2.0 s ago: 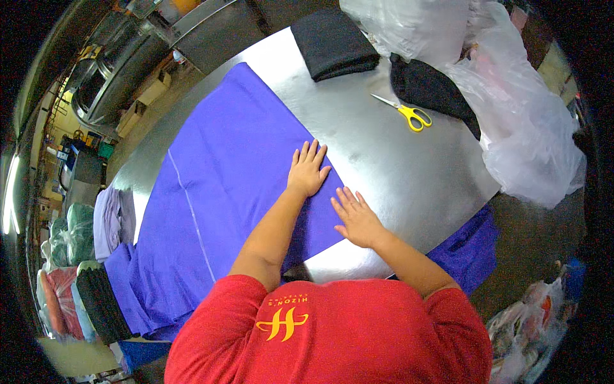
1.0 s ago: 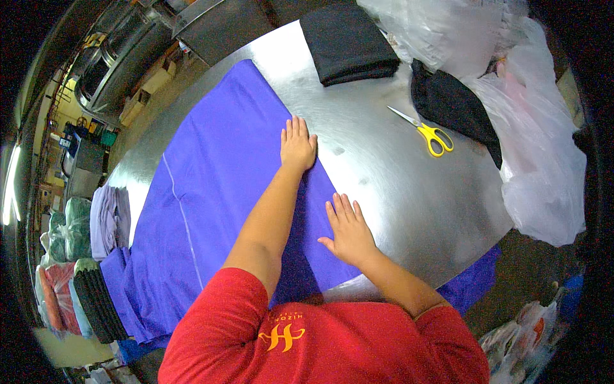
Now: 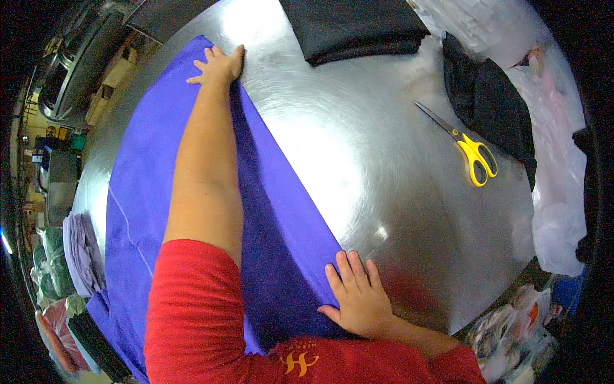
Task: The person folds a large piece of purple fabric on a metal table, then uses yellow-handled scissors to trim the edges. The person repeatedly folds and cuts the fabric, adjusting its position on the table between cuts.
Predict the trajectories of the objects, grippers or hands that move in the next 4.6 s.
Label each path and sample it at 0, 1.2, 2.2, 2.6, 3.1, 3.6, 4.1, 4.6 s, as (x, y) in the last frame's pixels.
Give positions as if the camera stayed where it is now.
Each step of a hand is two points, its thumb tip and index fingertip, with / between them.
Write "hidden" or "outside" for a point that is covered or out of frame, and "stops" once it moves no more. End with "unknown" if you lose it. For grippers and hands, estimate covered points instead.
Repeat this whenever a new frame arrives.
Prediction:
large purple fabric sheet: (158, 187) (179, 251) (198, 297) (206, 309) (216, 330) (217, 342) (226, 368) outside
yellow-handled scissors: (465, 146) (465, 146) (462, 145) (437, 273) (390, 364) (388, 361) (385, 364) (380, 383)
left hand: (241, 47)/(212, 46) (317, 212)/(305, 173) (362, 315)/(362, 301) (355, 312)/(352, 304) (360, 316)/(358, 313) (368, 318)/(370, 313) (366, 333)/(368, 333) (359, 359)/(365, 363)
right hand: (323, 310)/(328, 268) (315, 288)/(327, 248) (469, 161)/(474, 144) (445, 279)/(448, 268) (399, 372)/(374, 364) (406, 364)/(370, 365) (406, 365)/(367, 371) outside

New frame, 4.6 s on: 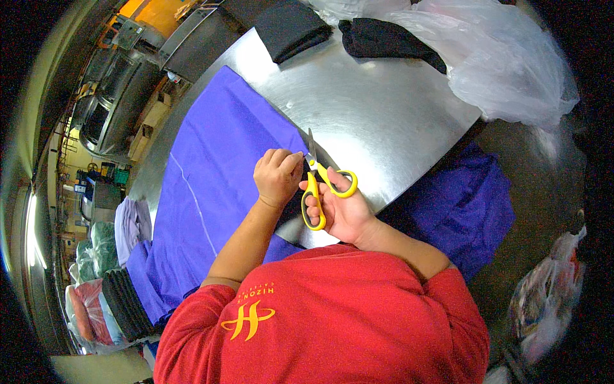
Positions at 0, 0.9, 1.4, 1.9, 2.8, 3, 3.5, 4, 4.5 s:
yellow-handled scissors: (318, 176) (313, 180) (308, 176) (307, 166) (300, 151) (301, 151) (300, 150) (299, 147) (291, 146)
left hand: (298, 159)/(299, 154) (297, 159)/(296, 158) (295, 166)/(294, 166) (290, 180)/(287, 177) (272, 182)/(271, 177) (279, 178)/(272, 166) (260, 169)/(256, 157) (260, 160)/(267, 147) (271, 150)/(264, 136)
right hand: (332, 166)/(301, 185) (327, 171)/(297, 189) (321, 170)/(304, 183) (316, 159)/(302, 172) (308, 141)/(296, 154) (307, 141)/(297, 153) (307, 141)/(297, 152) (305, 139)/(296, 149) (298, 137)/(288, 148)

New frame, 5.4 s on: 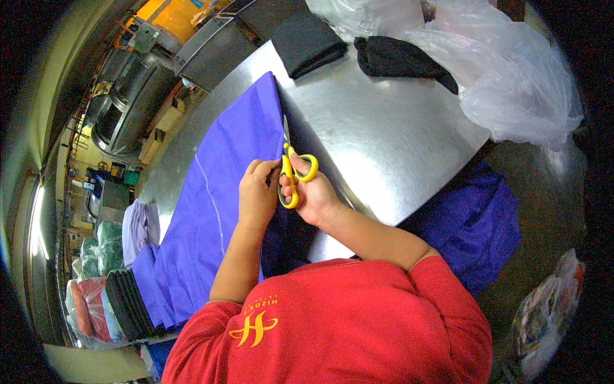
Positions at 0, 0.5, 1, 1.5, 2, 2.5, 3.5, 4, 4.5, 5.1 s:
large purple fabric sheet: (221, 189) (218, 190) (217, 189) (217, 196) (212, 203) (217, 195) (215, 197) (213, 202) (208, 207) (207, 214)
yellow-handled scissors: (291, 161) (291, 143) (291, 133) (294, 127) (297, 127) (297, 130) (298, 128) (302, 125) (304, 121) (306, 117)
left hand: (276, 170)/(276, 163) (273, 182)/(273, 175) (274, 189)/(273, 182) (274, 214)/(276, 205) (258, 214)/(260, 212) (272, 188)/(264, 177) (274, 196)/(267, 199) (274, 212)/(267, 212) (266, 228)/(262, 227) (261, 242)/(257, 239)
right hand: (294, 154)/(288, 163) (294, 138)/(288, 148) (293, 125)/(287, 135) (296, 118)/(289, 130) (299, 118)/(293, 130) (300, 123)/(293, 132) (304, 119)/(295, 129) (309, 115)/(300, 126) (311, 112)/(302, 121) (310, 110)/(303, 120)

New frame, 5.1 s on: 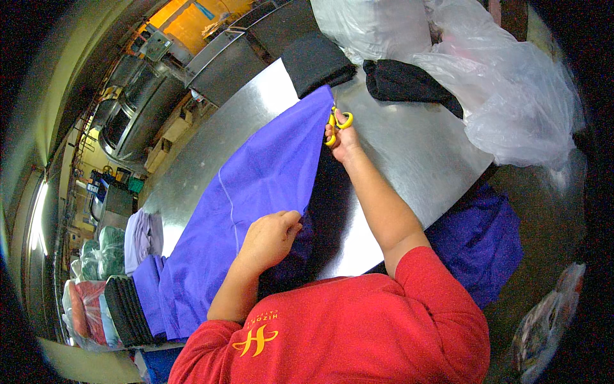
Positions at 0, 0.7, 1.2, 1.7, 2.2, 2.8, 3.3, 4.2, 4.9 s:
large purple fabric sheet: (242, 197) (243, 193) (246, 197) (249, 199) (251, 199) (246, 196) (243, 200) (262, 213) (266, 202)
yellow-handled scissors: (335, 115) (335, 118) (336, 116) (340, 119) (340, 118) (336, 118) (345, 139) (418, 137) (418, 137)
left hand: (299, 226)/(293, 225) (300, 225)/(296, 223) (315, 239)/(314, 235) (328, 240)/(330, 238) (335, 241)/(335, 240) (314, 239)/(311, 234) (307, 215)/(301, 213) (373, 202)/(354, 192) (344, 153)/(345, 148)
right hand: (338, 108)/(331, 118) (338, 114)/(330, 124) (347, 117)/(330, 122) (352, 120)/(333, 124) (354, 121)/(334, 125) (339, 119)/(326, 121) (345, 139)/(346, 146) (354, 180)/(365, 185) (366, 186)/(375, 190)

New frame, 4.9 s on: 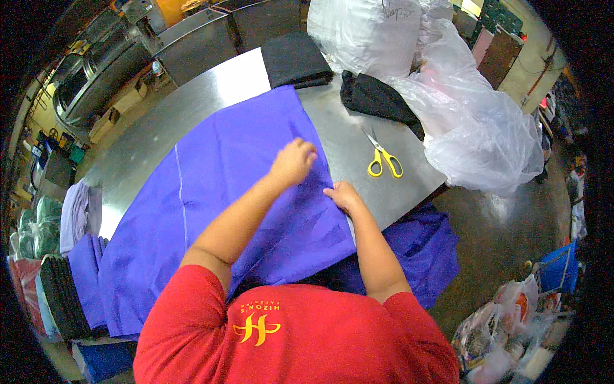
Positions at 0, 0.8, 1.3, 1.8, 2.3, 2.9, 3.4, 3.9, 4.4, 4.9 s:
large purple fabric sheet: (219, 192) (260, 178) (268, 182) (273, 179) (224, 173) (223, 174) (221, 172) (223, 169) (225, 175) (228, 193)
left hand: (312, 156)/(312, 151) (292, 106)/(294, 106) (298, 108)/(298, 103) (295, 100)/(292, 92) (300, 109)/(299, 99) (305, 112)/(297, 97) (305, 109)/(297, 95) (307, 109)/(297, 92) (312, 128)/(309, 119) (330, 151)/(329, 136)
right hand: (322, 191)/(329, 196) (325, 202)/(334, 210) (328, 206)/(337, 217) (327, 208)/(337, 217) (328, 208)/(337, 218) (328, 208)/(338, 217) (330, 208)/(337, 216) (328, 206)/(336, 216) (330, 228)/(340, 238) (337, 271)/(340, 279)

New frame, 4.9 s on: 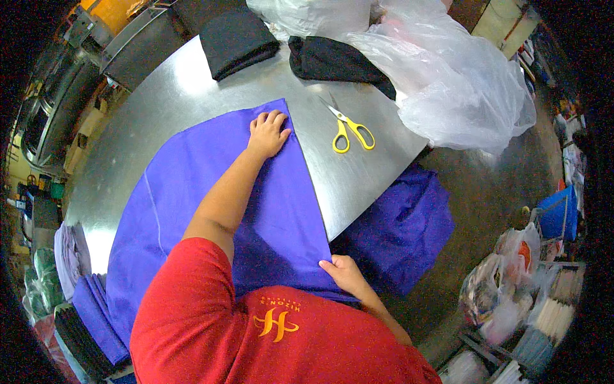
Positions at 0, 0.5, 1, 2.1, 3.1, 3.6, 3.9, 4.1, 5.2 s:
large purple fabric sheet: (187, 206) (192, 207) (194, 209) (198, 198) (223, 197) (221, 195) (219, 193) (217, 193) (224, 199)
yellow-handled scissors: (345, 123) (345, 123) (345, 123) (345, 123) (363, 198) (343, 230) (341, 229) (341, 224) (324, 197)
left hand: (289, 131)/(284, 115) (299, 137)/(290, 117) (301, 139)/(291, 119) (300, 136)/(287, 117) (318, 168)/(315, 151) (319, 187)/(306, 176) (312, 181)/(305, 173) (310, 177)/(307, 170) (313, 174)/(312, 155)
right hand: (318, 263)/(325, 270) (322, 269)/(324, 273) (322, 270)/(324, 274) (373, 201)/(372, 202) (363, 215)/(367, 203) (350, 243)/(339, 236) (348, 240)/(337, 234) (347, 234)/(336, 232) (329, 201)/(314, 207)

